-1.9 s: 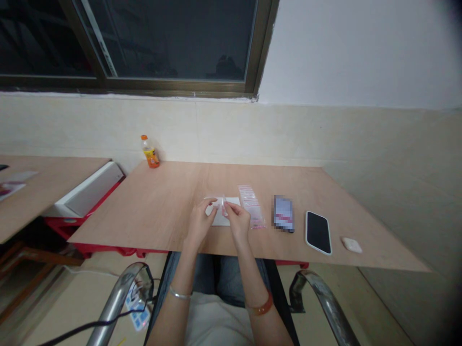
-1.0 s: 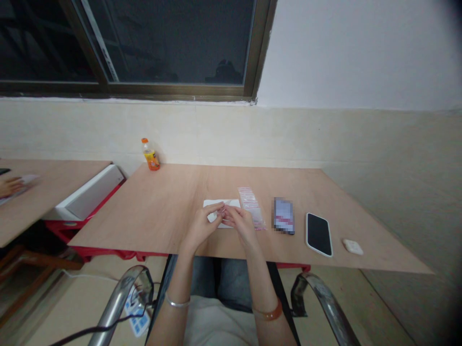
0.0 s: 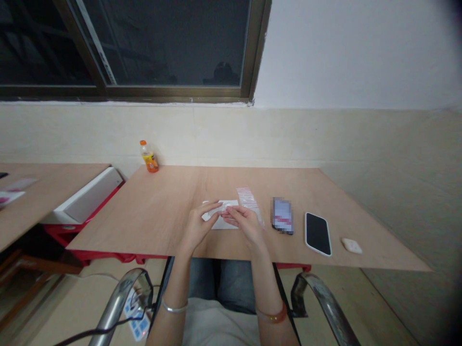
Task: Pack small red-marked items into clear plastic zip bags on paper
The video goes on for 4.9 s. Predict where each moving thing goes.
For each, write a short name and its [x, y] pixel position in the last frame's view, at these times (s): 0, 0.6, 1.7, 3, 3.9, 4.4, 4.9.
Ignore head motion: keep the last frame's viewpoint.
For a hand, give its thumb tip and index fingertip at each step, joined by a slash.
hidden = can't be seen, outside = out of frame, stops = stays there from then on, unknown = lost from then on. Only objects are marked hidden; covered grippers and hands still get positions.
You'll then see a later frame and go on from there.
small clear plastic zip bag: [222, 210] [221, 211] [217, 213] [224, 219] [208, 208] [204, 208] [204, 209]
left hand: [220, 213]/[222, 205] [220, 209]/[225, 212] [211, 206]/[216, 203] [223, 228]/[226, 204] [210, 212]/[204, 201] [205, 211]/[197, 198] [207, 214]/[199, 201]
right hand: [229, 208]/[226, 210] [225, 210]/[222, 212] [219, 214]/[216, 219] [228, 219]/[235, 216] [230, 210]/[228, 209] [220, 208]/[217, 206] [222, 211]/[220, 212]

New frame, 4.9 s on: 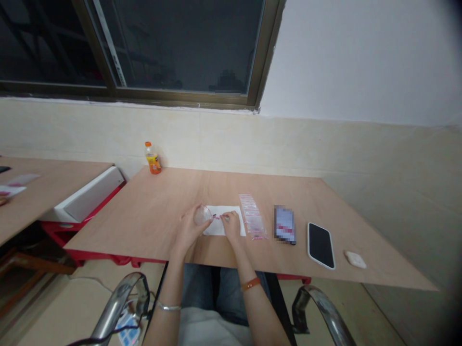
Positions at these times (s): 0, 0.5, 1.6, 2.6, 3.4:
left hand: [210, 219]/[202, 205] [217, 224]/[212, 208] [212, 216]/[207, 202] [217, 222]/[213, 208] [213, 218]/[208, 206]
right hand: [224, 216]/[222, 217] [221, 208]/[221, 209] [220, 220]/[218, 218] [224, 208]/[222, 207] [221, 219]/[217, 217]

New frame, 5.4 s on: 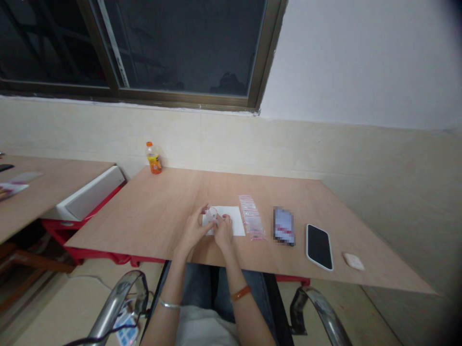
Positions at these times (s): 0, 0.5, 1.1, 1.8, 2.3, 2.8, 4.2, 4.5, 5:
right hand: [217, 221]/[216, 215] [218, 220]/[215, 216] [230, 213]/[231, 213] [225, 208]/[223, 207] [216, 222]/[214, 216] [215, 220]/[214, 218] [218, 218]/[215, 213] [211, 222]/[208, 218] [210, 223]/[208, 223]

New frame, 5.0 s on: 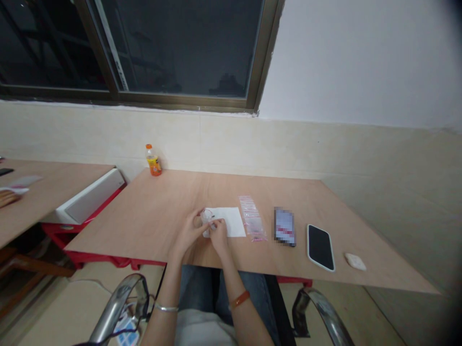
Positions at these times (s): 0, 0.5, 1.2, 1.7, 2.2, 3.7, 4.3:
small clear plastic zip bag: [207, 217] [208, 218] [208, 219] [208, 217] [210, 216] [222, 220] [221, 222]
left hand: [207, 223]/[205, 209] [211, 222]/[207, 210] [209, 223]/[205, 210] [209, 222]/[206, 210] [212, 222]/[207, 210] [218, 214]/[221, 217] [213, 212]/[215, 217]
right hand: [210, 225]/[208, 225] [223, 212]/[223, 213] [214, 222]/[212, 214] [215, 220]/[213, 220] [228, 203]/[228, 204] [226, 214]/[225, 214] [225, 215]/[223, 216]

